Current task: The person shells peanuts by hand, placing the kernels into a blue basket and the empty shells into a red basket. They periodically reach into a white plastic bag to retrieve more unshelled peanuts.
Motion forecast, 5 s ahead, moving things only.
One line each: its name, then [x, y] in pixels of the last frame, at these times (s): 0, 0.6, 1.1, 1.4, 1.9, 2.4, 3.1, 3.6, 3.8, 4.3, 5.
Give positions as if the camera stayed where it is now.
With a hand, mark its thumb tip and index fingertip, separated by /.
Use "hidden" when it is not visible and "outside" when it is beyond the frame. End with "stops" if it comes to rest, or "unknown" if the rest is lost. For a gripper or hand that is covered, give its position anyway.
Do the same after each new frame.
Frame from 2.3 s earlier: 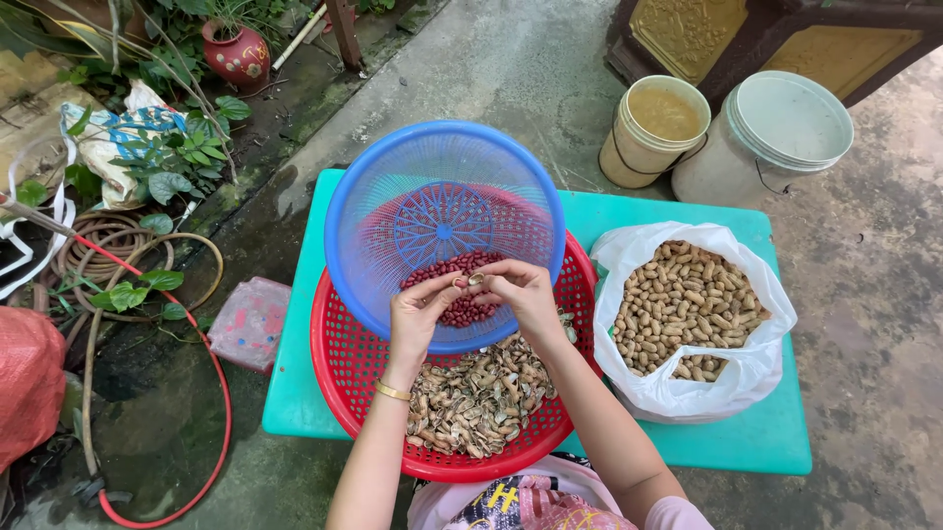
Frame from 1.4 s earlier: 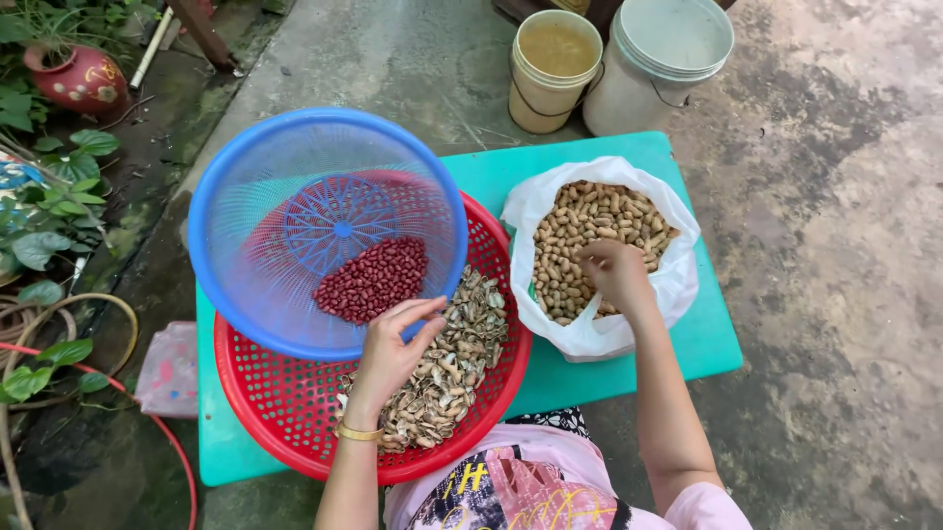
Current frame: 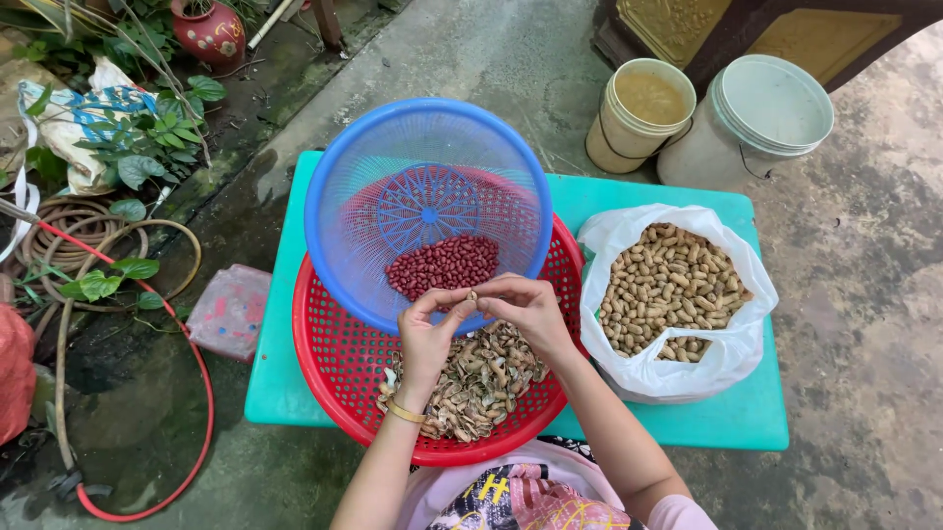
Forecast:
peanut pod: [473, 297] [450, 288] [477, 256] hidden hidden hidden hidden hidden hidden hidden hidden
peanut pod: hidden hidden hidden hidden hidden hidden hidden [516, 313] [500, 310] [468, 299] [461, 289]
left hand: [471, 305]/[469, 294] [439, 288]/[440, 277] [435, 302]/[435, 291] [472, 340]/[471, 326] [519, 344]/[522, 333] [528, 342]/[529, 333] [542, 353]/[546, 344] [510, 325]/[511, 307] [495, 318]/[495, 302] [470, 304]/[466, 293] [451, 293]/[452, 283]
right hand: [486, 305]/[479, 293] [463, 284]/[455, 280] [479, 261]/[476, 251] [509, 306]/[503, 297] [658, 256]/[661, 237] [599, 293]/[604, 264] [624, 309]/[625, 296] [523, 324]/[530, 313] [509, 323]/[514, 311] [484, 307]/[480, 298] [468, 290]/[463, 289]

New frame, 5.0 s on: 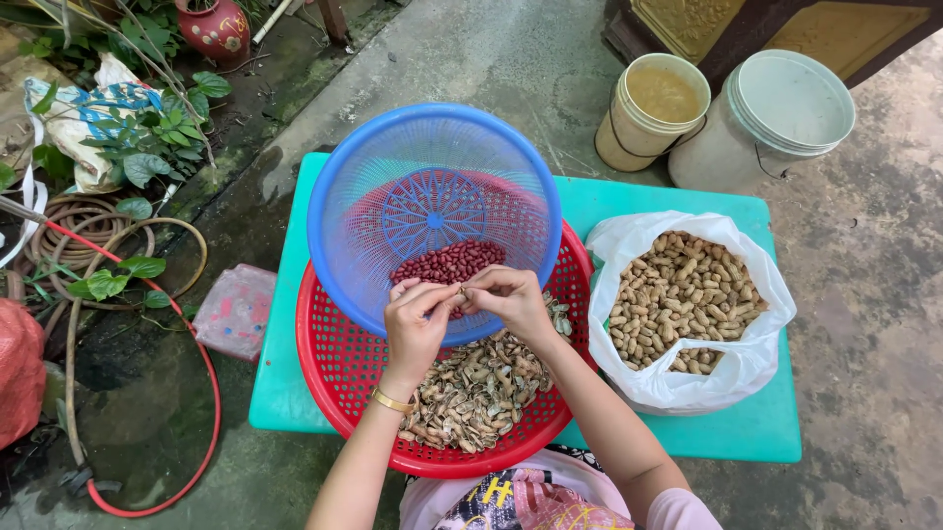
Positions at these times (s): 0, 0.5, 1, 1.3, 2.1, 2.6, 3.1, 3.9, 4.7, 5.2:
peanut pod: [466, 291] [462, 273] [515, 282] hidden hidden hidden hidden hidden hidden hidden
peanut pod: hidden hidden hidden hidden [562, 309] [490, 298] [470, 289] [488, 293] hidden hidden
left hand: [456, 296]/[457, 285] [456, 280]/[455, 266] [483, 341]/[484, 326] [493, 340]/[495, 327] [555, 323]/[555, 302] [491, 302]/[491, 292] [468, 297]/[463, 283] [436, 270]/[434, 257] [524, 350]/[528, 331] [562, 364]/[564, 346]
right hand: [474, 292]/[468, 291] [472, 277]/[465, 265] [521, 288]/[513, 276] [632, 283]/[627, 277] [565, 323]/[575, 312] [508, 313]/[507, 301] [480, 292]/[473, 281] [498, 293]/[491, 283] [657, 300]/[656, 285] [634, 298]/[637, 287]

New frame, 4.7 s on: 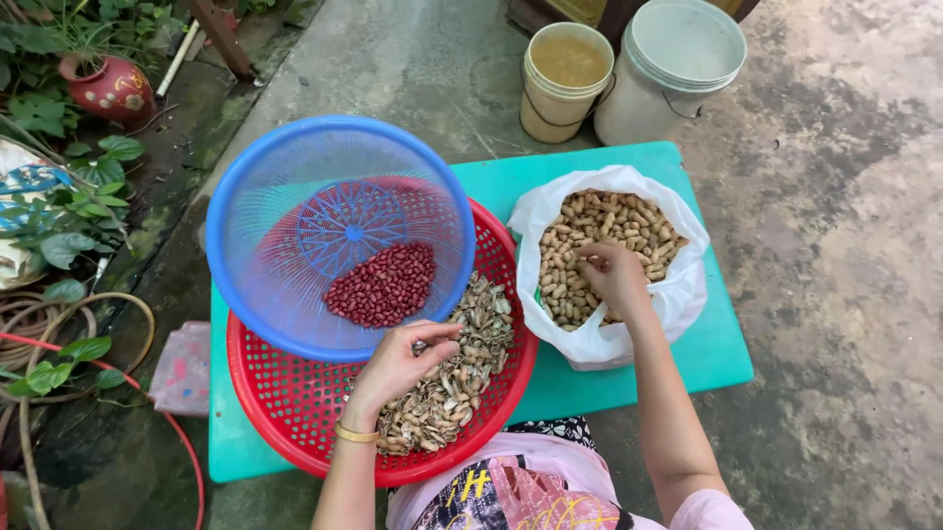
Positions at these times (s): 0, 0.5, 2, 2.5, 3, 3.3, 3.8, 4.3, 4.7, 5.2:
peanut pod: hidden hidden [403, 306] [384, 292] [390, 275] [419, 299] hidden hidden hidden hidden
peanut pod: hidden hidden hidden hidden hidden hidden hidden [569, 268] [466, 305] [403, 294]
left hand: [454, 347]/[457, 327] [491, 352]/[493, 333] [404, 316]/[397, 301] [375, 295]/[375, 283] [373, 284]/[378, 272] [349, 279]/[345, 268] [442, 327]/[447, 317] [485, 332]/[488, 316] [461, 316]/[460, 298] [407, 300]/[405, 291]
right hand: [585, 268]/[581, 253] [563, 271]/[563, 259] [416, 309]/[409, 297] [389, 292]/[385, 283] [401, 273]/[396, 266] [427, 306]/[423, 298] [596, 265]/[591, 255] [571, 272]/[573, 264] [479, 307]/[475, 298] [423, 299]/[419, 290]

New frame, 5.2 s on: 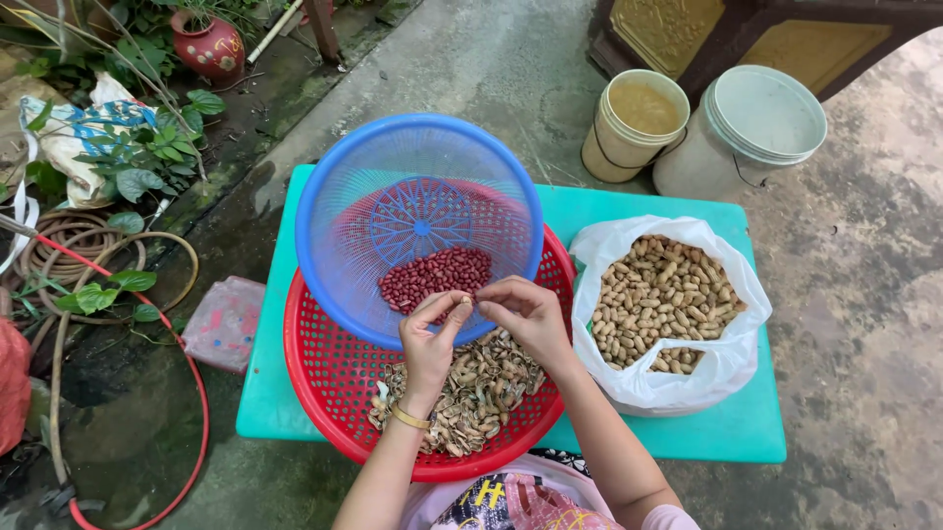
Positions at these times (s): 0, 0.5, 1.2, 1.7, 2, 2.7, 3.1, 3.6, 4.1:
peanut pod: [467, 299] [444, 294] [435, 280] [447, 258] [451, 258] hidden hidden hidden hidden
peanut pod: hidden hidden hidden hidden hidden hidden hidden [557, 337] [489, 319]
left hand: [470, 306]/[469, 296] [447, 295]/[439, 297] [429, 276]/[440, 286] [439, 259]/[436, 264] [443, 261]/[440, 259] [472, 285]/[474, 282] [539, 327]/[539, 322] [555, 348]/[558, 333] [491, 329]/[490, 309]
right hand: [486, 308]/[483, 298] [454, 287]/[458, 291] [443, 273]/[447, 284] [459, 259]/[456, 263] [462, 262]/[454, 251] [597, 300]/[591, 290] [637, 334]/[632, 319] [560, 341]/[561, 316] [507, 317]/[510, 311]

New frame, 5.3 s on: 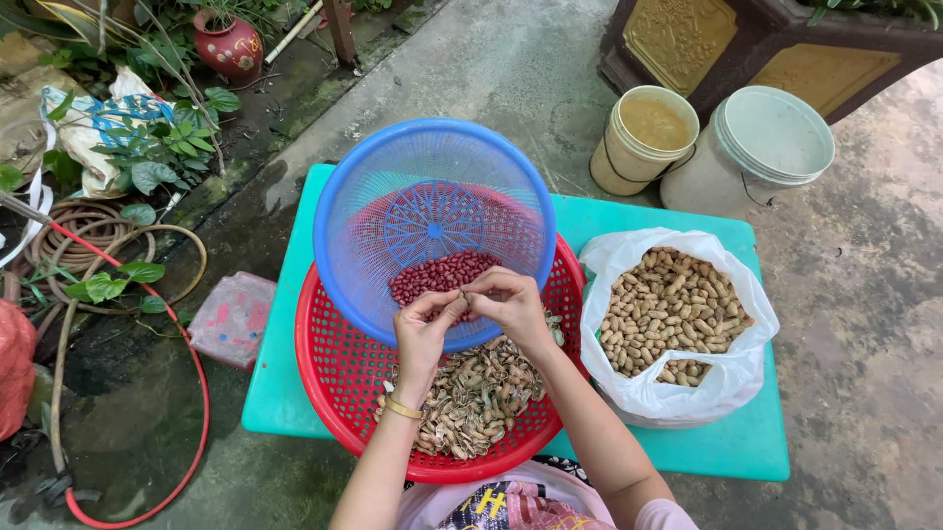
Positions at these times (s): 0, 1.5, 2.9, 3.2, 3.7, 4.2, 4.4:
peanut pod: [464, 294] [453, 278] hidden hidden hidden hidden hidden
peanut pod: hidden hidden hidden [596, 334] [492, 318] [462, 293] [456, 289]
left hand: [463, 303]/[463, 292] [438, 284]/[443, 274] [541, 365]/[541, 357] [555, 358]/[558, 336] [492, 321]/[493, 312] [460, 300]/[459, 287] [453, 297]/[452, 284]
right hand: [473, 297]/[467, 291] [470, 283]/[462, 275] [619, 329]/[622, 319] [607, 345]/[605, 334] [503, 329]/[498, 327] [474, 296]/[466, 285] [464, 293]/[459, 284]

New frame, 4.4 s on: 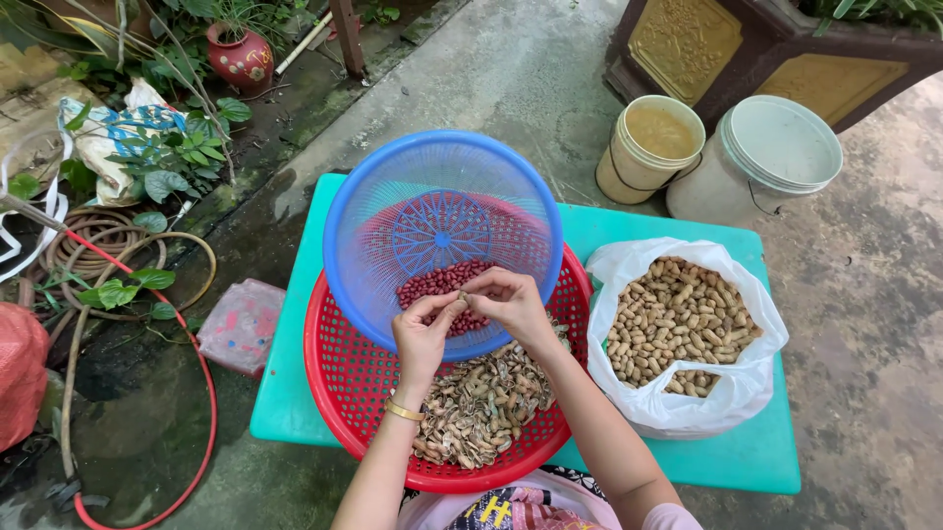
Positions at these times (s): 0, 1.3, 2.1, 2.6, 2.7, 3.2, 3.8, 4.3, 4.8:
peanut pod: hidden hidden [568, 333] [502, 316] [496, 312] [470, 300] [470, 309] [466, 297] [457, 264]
left hand: [460, 303]/[459, 291] [487, 333]/[494, 325] [552, 348]/[556, 331] [497, 325]/[496, 307] [494, 321]/[492, 306] [472, 303]/[470, 292] [466, 314]/[455, 298] [458, 306]/[460, 294] [448, 259]/[450, 245]
right hand: [471, 299]/[466, 290] [626, 318]/[620, 309] [577, 351]/[576, 340] [512, 325]/[509, 317] [507, 321]/[503, 315] [485, 307]/[480, 301] [475, 314]/[467, 308] [470, 303]/[461, 295] [468, 269]/[457, 255]

